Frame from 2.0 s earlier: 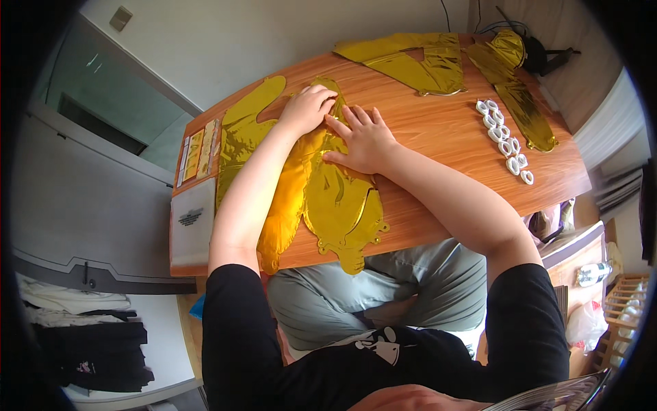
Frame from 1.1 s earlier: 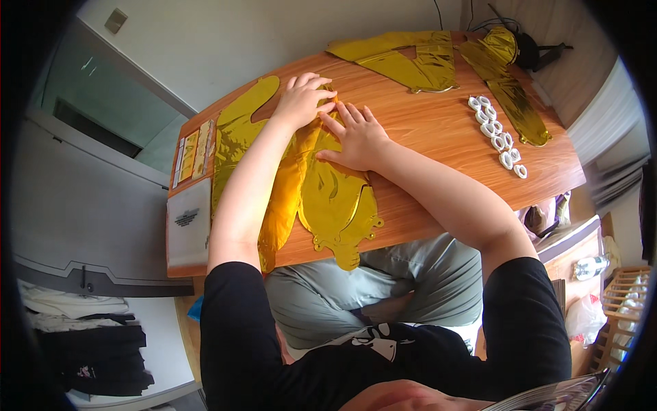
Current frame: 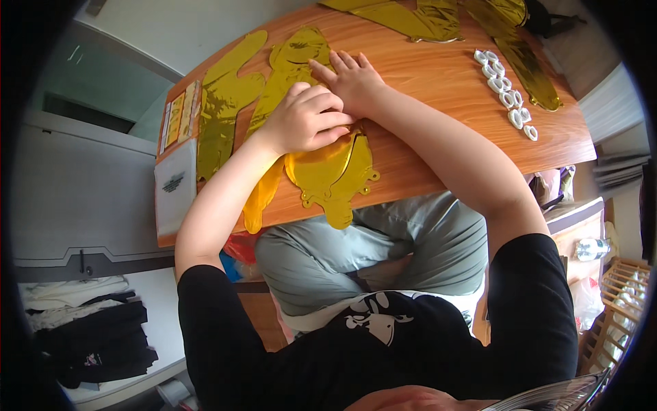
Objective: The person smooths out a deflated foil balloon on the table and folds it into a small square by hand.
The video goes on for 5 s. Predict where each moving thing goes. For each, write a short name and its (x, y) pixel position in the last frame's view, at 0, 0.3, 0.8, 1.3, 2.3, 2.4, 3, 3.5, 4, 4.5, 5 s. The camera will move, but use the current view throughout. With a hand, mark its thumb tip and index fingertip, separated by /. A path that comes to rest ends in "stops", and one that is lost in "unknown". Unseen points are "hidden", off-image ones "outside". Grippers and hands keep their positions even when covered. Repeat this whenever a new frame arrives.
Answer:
left hand: (338, 127)/(348, 118) (343, 145)/(360, 130) (309, 147)/(324, 126) (294, 157)/(306, 139) (331, 155)/(343, 102) (341, 157)/(342, 94) (334, 167)/(313, 112) (336, 174)/(299, 102) (339, 186)/(306, 104) (297, 151)/(263, 100) (254, 178)/(236, 177)
right hand: (325, 107)/(312, 61) (337, 107)/(312, 64) (309, 104)/(313, 60) (312, 103)/(317, 58) (319, 101)/(316, 61) (320, 101)/(316, 61) (311, 103)/(316, 60) unknown

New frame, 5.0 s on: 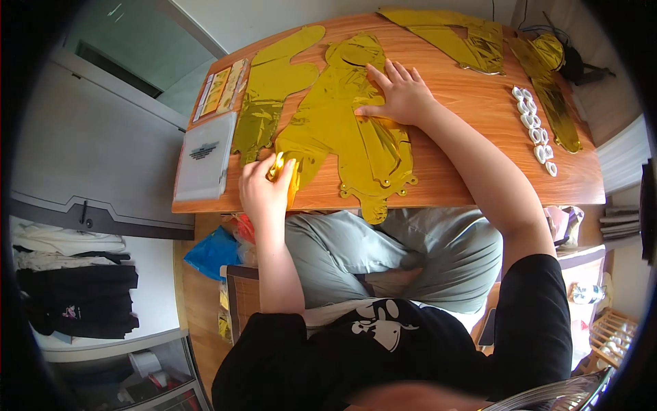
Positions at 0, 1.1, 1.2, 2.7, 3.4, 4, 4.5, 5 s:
gold foil letter balloon with red sticker: (349, 119) (346, 118) (346, 118) (370, 120) (376, 119) (379, 122) (381, 122) (371, 123)
left hand: (289, 162)/(271, 158) (282, 165)/(265, 148) (282, 162)/(264, 144) (339, 131)/(336, 83) (364, 123)/(359, 81) (366, 121)/(366, 85) (372, 134)/(378, 94) (365, 131)/(380, 96)

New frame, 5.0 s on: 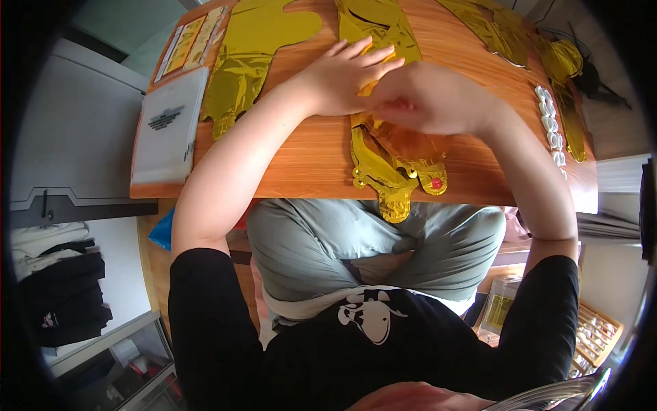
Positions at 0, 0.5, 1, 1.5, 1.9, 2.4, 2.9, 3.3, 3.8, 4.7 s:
gold foil letter balloon with red sticker: (388, 92) (387, 88) (378, 84) (376, 77) (382, 79) (376, 78) (387, 83) (387, 88) (389, 88) (394, 86)
left hand: (374, 100)/(398, 62) (371, 96)/(399, 62) (338, 3)/outside outside (345, 50)/(342, 23) (344, 49)/outside (367, 90)/(380, 51) (372, 98)/(385, 51) (384, 104)/(400, 65) (391, 111)/(406, 68)
right hand: (387, 113)/(378, 106) (380, 143)/(358, 128) (377, 139)/(350, 129) (373, 139)/(348, 130) (375, 139)/(349, 129) (375, 138)/(346, 130) (375, 139)/(351, 129) (414, 66)/(408, 57) (414, 69)/(409, 58) (461, 145)/(443, 137)

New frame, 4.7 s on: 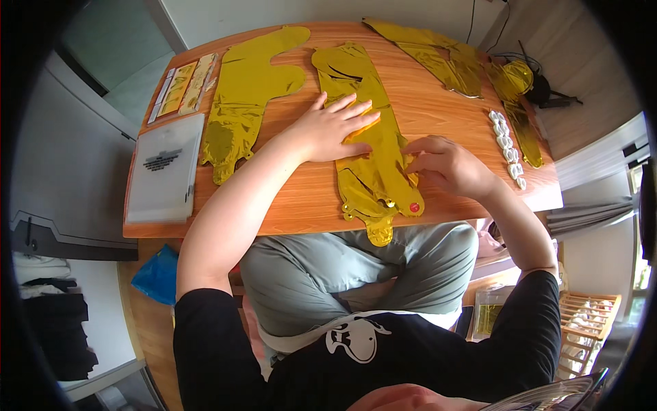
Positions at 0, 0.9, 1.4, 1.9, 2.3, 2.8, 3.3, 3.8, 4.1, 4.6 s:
gold foil letter balloon with red sticker: (368, 132) (364, 134) (366, 135) (365, 135) (364, 137) (365, 137) (365, 151) (372, 174) stops
left hand: (366, 153)/(376, 114) (364, 140)/(375, 114) unknown
right hand: (428, 174)/(412, 171) (384, 180)/(379, 167) (389, 171)/(385, 155) (390, 195)/(380, 127) (389, 204)/(375, 127) (418, 153)/(401, 145) (414, 189)/(395, 162) (412, 224)/(386, 197) (412, 225)/(388, 200) (417, 219)/(406, 190)

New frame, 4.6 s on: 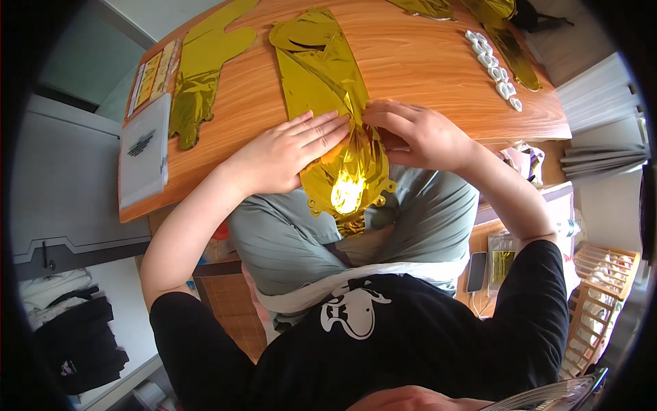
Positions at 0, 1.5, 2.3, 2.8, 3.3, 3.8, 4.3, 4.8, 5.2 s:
gold foil letter balloon with red sticker: (331, 109) (330, 109) (329, 109) (330, 109) (331, 112) (334, 122) stops
left hand: (306, 163)/(346, 125) (297, 163)/(349, 127) (299, 160)/(348, 129) (300, 160)/(349, 130) (312, 160)/(340, 135) (319, 170)/(344, 149) (319, 168)/(345, 149) (313, 167)/(348, 149) (315, 174)/(345, 150)
right hand: (393, 148)/(369, 116) (391, 153)/(360, 125) (388, 155)/(363, 126) (390, 154)/(364, 128) (380, 151)/(353, 131) (384, 161)/(359, 143) (382, 159)/(361, 143) (384, 157)/(363, 140) (381, 165)/(360, 147)

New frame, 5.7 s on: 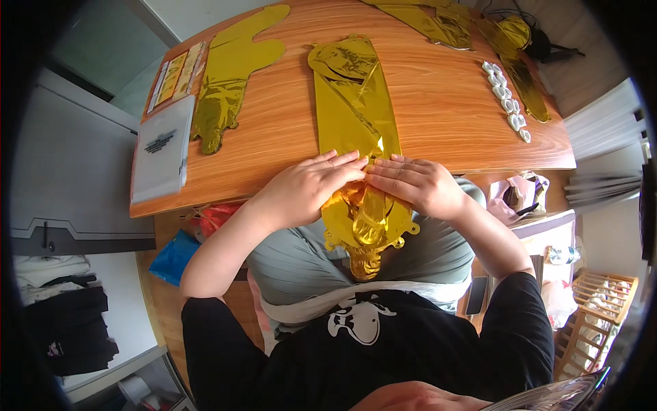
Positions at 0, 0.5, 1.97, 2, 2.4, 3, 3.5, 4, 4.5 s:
gold foil letter balloon with red sticker: (359, 148) (354, 106) (348, 103) (348, 103) (350, 103) (350, 103) (350, 105) (350, 114) (353, 117)
left hand: (335, 192)/(357, 175) (343, 164)/(347, 154) (338, 193)/(342, 167) (338, 193)/(342, 166) (352, 195)/(345, 161) (348, 193)/(342, 162) (345, 192)/(341, 161) (327, 191)/(329, 180) (326, 194)/(327, 188)
right hand: (394, 195)/(374, 175) (389, 166)/(388, 160) (370, 137)/(378, 114) (371, 137)/(378, 114) (374, 136)/(380, 110) (399, 151)/(410, 137) (405, 151)/(409, 142) (408, 181)/(404, 169) (410, 185)/(408, 178)

